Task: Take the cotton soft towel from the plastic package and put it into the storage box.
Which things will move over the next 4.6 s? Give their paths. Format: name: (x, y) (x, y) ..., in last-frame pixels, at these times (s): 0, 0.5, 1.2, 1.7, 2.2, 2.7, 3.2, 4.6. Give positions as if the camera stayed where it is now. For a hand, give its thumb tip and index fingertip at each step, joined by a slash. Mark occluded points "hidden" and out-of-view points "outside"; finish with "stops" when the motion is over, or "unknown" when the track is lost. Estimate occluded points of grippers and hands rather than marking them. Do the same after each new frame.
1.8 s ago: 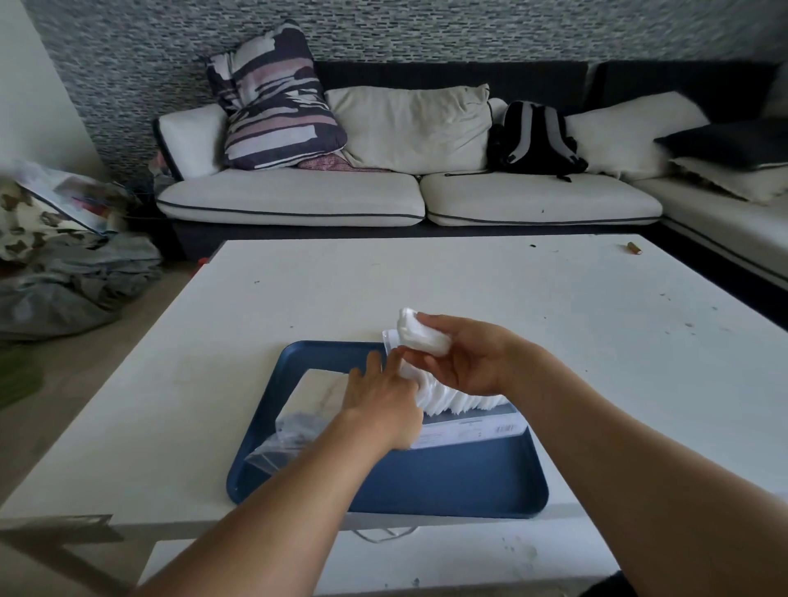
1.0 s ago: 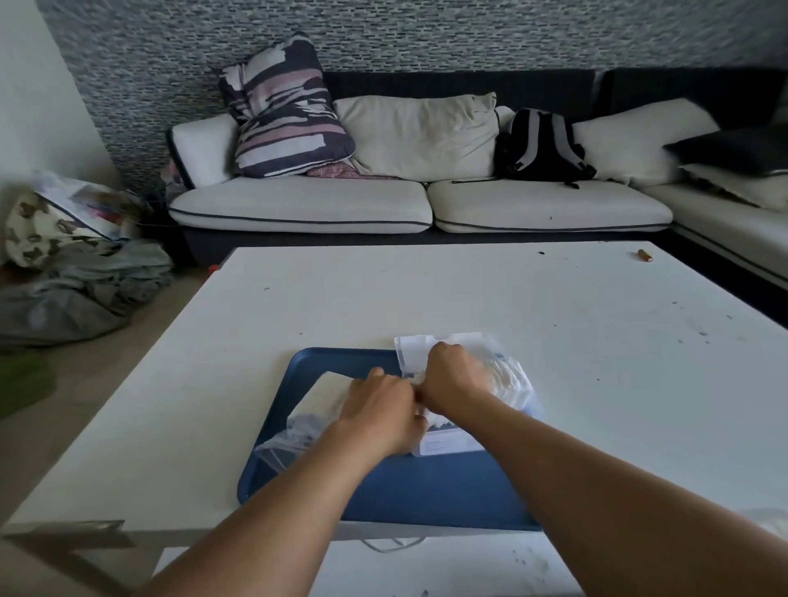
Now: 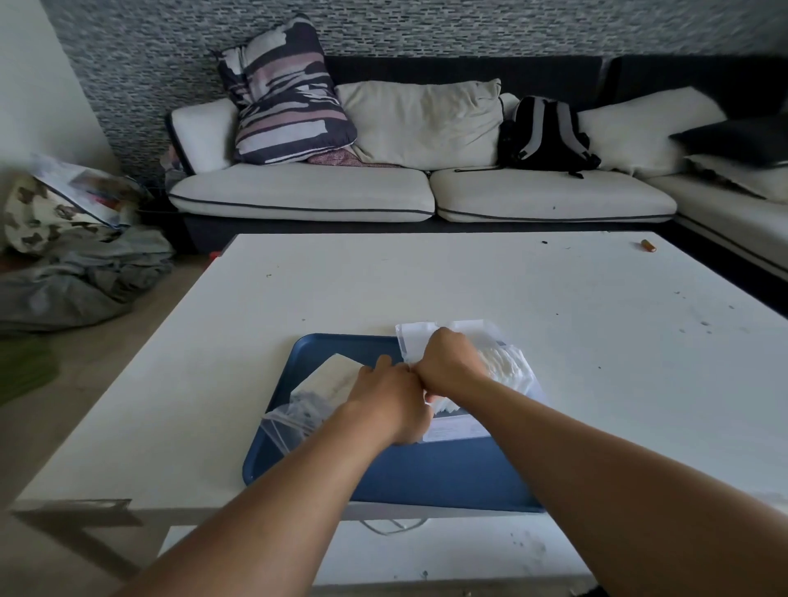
clear plastic zip bag of cotton pads: (313, 401) (313, 401) (347, 420) (329, 400) (331, 380) (344, 373) (353, 371) (324, 374)
left hand: (421, 391)/(423, 391) (431, 385)/(418, 384) (402, 366)/(406, 370) (303, 461)/(322, 373) (315, 342)/(311, 357) (352, 328)/(334, 349) (356, 390)/(345, 386) (307, 380)/(291, 360)
right hand: (427, 371)/(430, 378) (421, 354)/(433, 376) (423, 350)/(413, 355) (298, 488)/(285, 466) (327, 366)/(346, 349) (376, 369)/(363, 354) (392, 383)/(383, 375) (392, 344)/(390, 314)

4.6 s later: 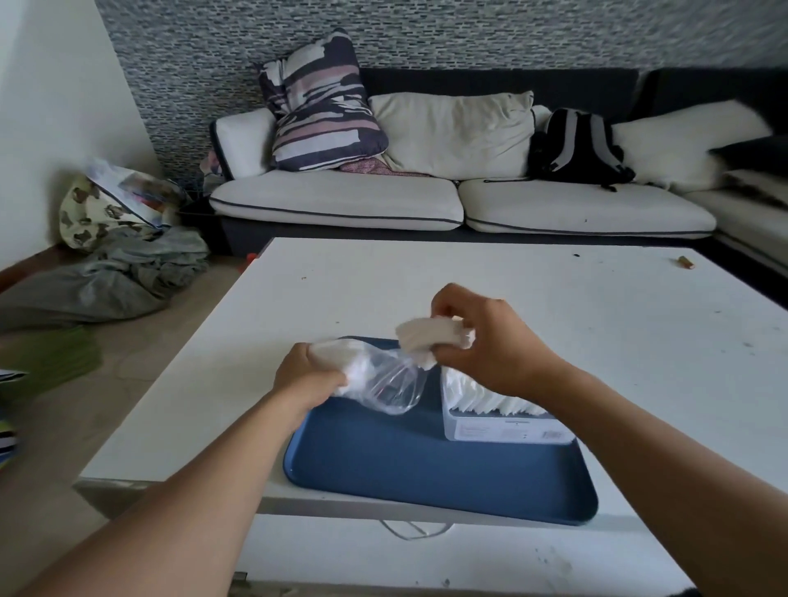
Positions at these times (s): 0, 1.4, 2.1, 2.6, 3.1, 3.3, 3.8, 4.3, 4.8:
clear plastic zip bag of cotton pads: (367, 374) (369, 381) (369, 381) (369, 381) (369, 381) (369, 381) (369, 381) (369, 381) (369, 392)
stack of white cotton pads: (432, 336) (437, 323) (528, 349) (556, 405) (534, 401) hidden hidden hidden hidden
left hand: (347, 380)/(331, 360) (421, 297)/(464, 299) (494, 341)/(466, 317) (486, 437)/(477, 412) (485, 431)/(482, 400) (487, 439)/(484, 403) (485, 442)/(477, 410) (339, 311)/(317, 309) (344, 369)/(347, 381)
right hand: (436, 348)/(435, 319) (417, 291)/(410, 278) (513, 356)/(514, 350) (528, 407)/(568, 396) (512, 398)/(559, 367) (530, 404)/(581, 372) (512, 395)/(535, 412) (440, 408)/(415, 411) (379, 411)/(381, 388)

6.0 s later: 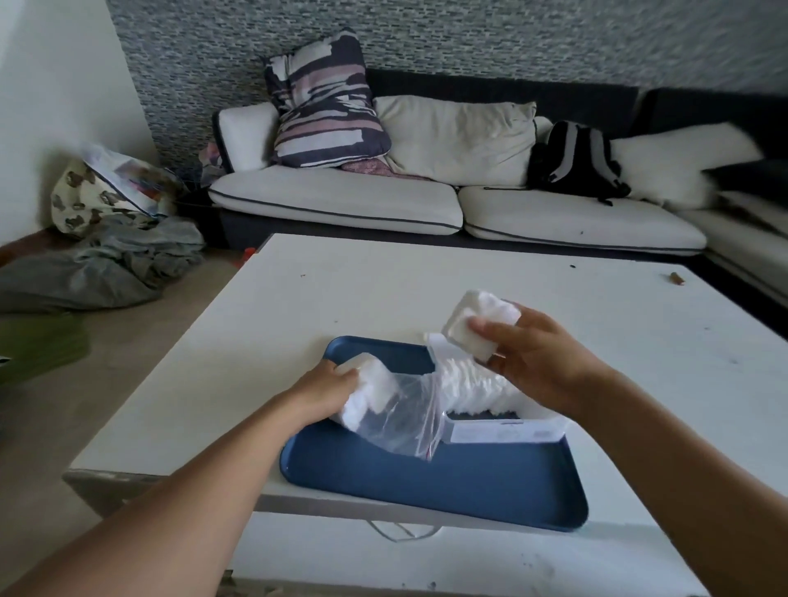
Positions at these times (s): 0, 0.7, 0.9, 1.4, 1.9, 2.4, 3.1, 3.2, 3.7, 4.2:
clear plastic zip bag of cotton pads: (385, 405) (381, 399) (381, 399) (381, 399) (381, 399) (381, 399) (381, 399) (381, 399) (381, 399) (364, 386)
stack of white cotton pads: (480, 324) (436, 327) (435, 328) (461, 328) (474, 324) (533, 402) (540, 405) hidden hidden hidden
left hand: (354, 370)/(344, 385) (402, 297)/(440, 311) (415, 292)/(444, 308) (466, 305)/(460, 297) (466, 312)/(457, 285) (482, 422)/(474, 409) (464, 408)/(462, 425) (460, 405)/(462, 425) (338, 336)/(331, 345) (337, 362)/(342, 381)
right hand: (473, 325)/(461, 314) (425, 324)/(439, 277) (436, 296)/(426, 294) (472, 277)/(438, 303) (475, 317)/(460, 333) (520, 396)/(558, 394) (502, 366)/(516, 384) (502, 405)/(510, 415) (435, 425)/(407, 434) (383, 393)/(360, 371)

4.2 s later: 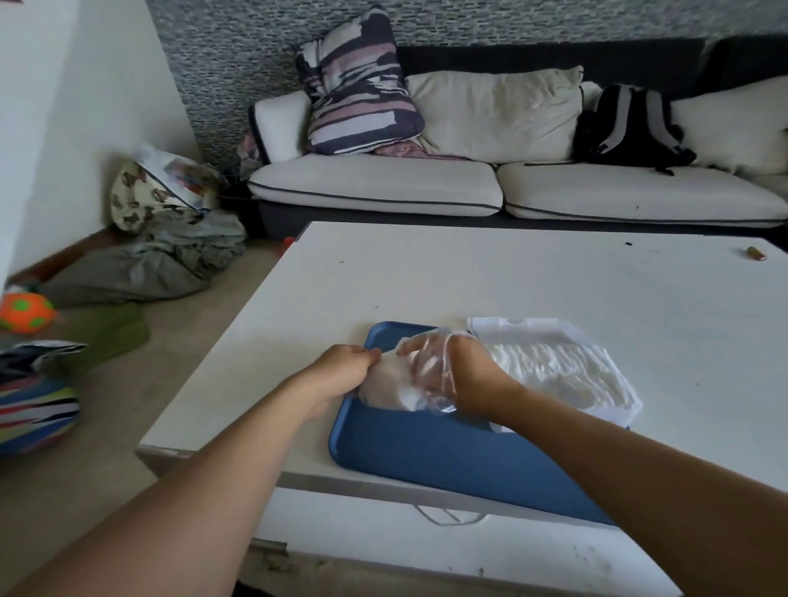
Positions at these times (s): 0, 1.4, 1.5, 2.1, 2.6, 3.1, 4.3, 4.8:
clear plastic zip bag of cotton pads: (408, 373) (447, 401) stops
stack of white cotton pads: hidden (506, 325) (494, 323) (508, 323) (588, 341) (557, 388) (570, 392) (570, 392)
left hand: (378, 349)/(383, 368) (417, 276)/(428, 304) (444, 268)/(471, 299) (452, 271)/(505, 297) (530, 333)/(511, 316) (523, 416)/(515, 404) (551, 372)/(514, 348) (513, 345)/(505, 342)
right hand: (426, 380)/(401, 358) (494, 315)/(482, 309) (488, 314)/(478, 306) (536, 266)/(505, 303) (554, 337)/(569, 341) (545, 391)/(576, 392) (545, 370)/(555, 385) (544, 347)/(546, 357)

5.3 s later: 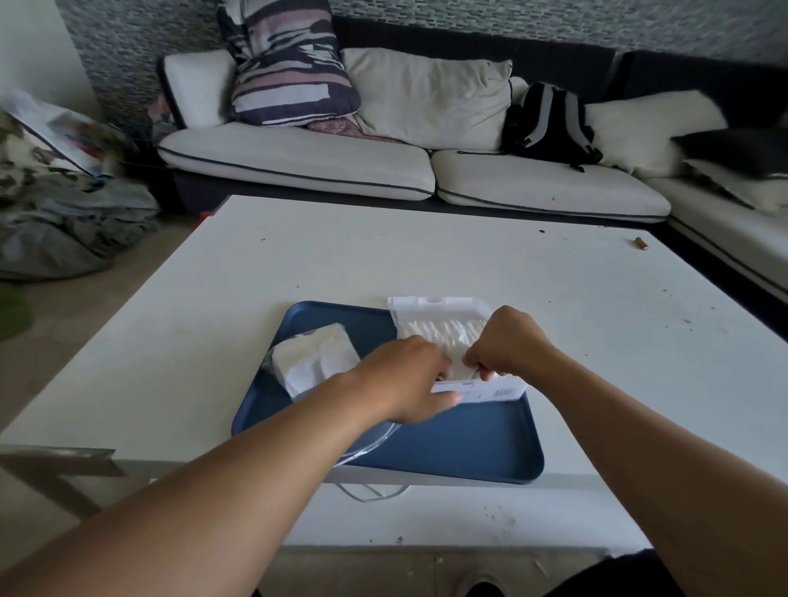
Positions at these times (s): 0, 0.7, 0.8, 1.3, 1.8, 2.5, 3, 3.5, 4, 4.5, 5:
clear plastic zip bag of cotton pads: (320, 369) (320, 369) (320, 369) (320, 369) (320, 369) (314, 362) (317, 344) (323, 346) (324, 340) (331, 344) (290, 333)
stack of white cotton pads: hidden hidden hidden hidden hidden hidden hidden hidden (371, 343) (410, 283) (382, 297)
left hand: (457, 392)/(439, 386) (495, 413)/(474, 372) (493, 410)/(468, 378) (460, 379)/(433, 371) (324, 310)/(318, 307) (308, 363)/(322, 370) (313, 356)/(320, 339) (305, 356)/(313, 338) (307, 340)/(311, 330) (324, 307)/(299, 280) (367, 246)/(393, 263)
right hand: (477, 362)/(481, 371) (475, 340)/(487, 351) (476, 327)/(469, 343) (473, 363)/(461, 383) (443, 354)/(441, 370) (357, 359)/(347, 356) (363, 349)/(358, 346) (365, 344)/(368, 333) (360, 360)/(358, 355) (409, 287)/(405, 274) (379, 258)/(361, 268)

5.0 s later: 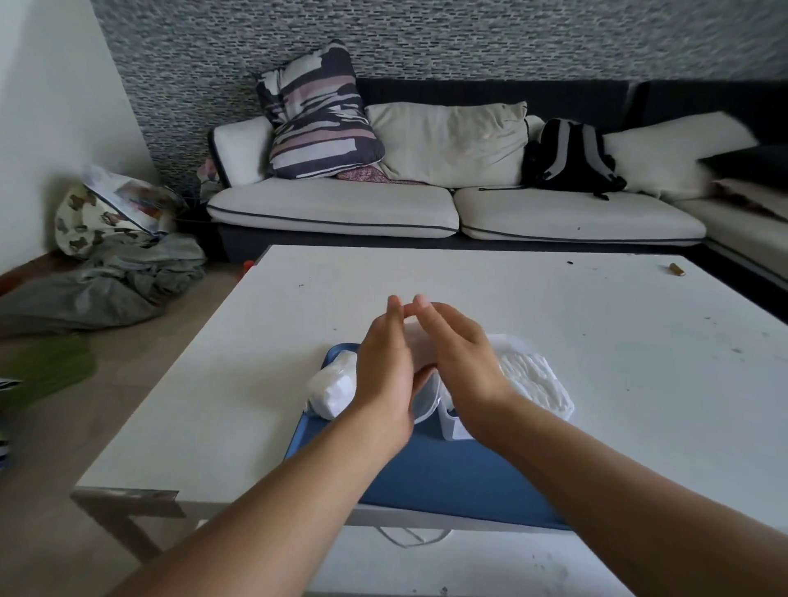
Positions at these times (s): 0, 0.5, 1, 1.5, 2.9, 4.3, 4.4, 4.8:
stack of white cotton pads: (419, 343) (421, 342) (422, 319) (423, 325) (430, 343) (457, 335) (490, 351) (486, 393)
left hand: (404, 297)/(427, 311) (419, 307)/(437, 319) (402, 302)/(438, 298) (423, 290)/(449, 309) (432, 309)/(435, 309) (420, 286)/(437, 305) (444, 297)/(440, 305) (482, 443)/(465, 424)
right hand: (415, 308)/(398, 317) (426, 291)/(423, 286) (384, 318)/(431, 267) (408, 346)/(404, 309) (410, 362)/(415, 336) (463, 335)/(452, 327) (489, 345)/(489, 344) (497, 391)/(503, 391)

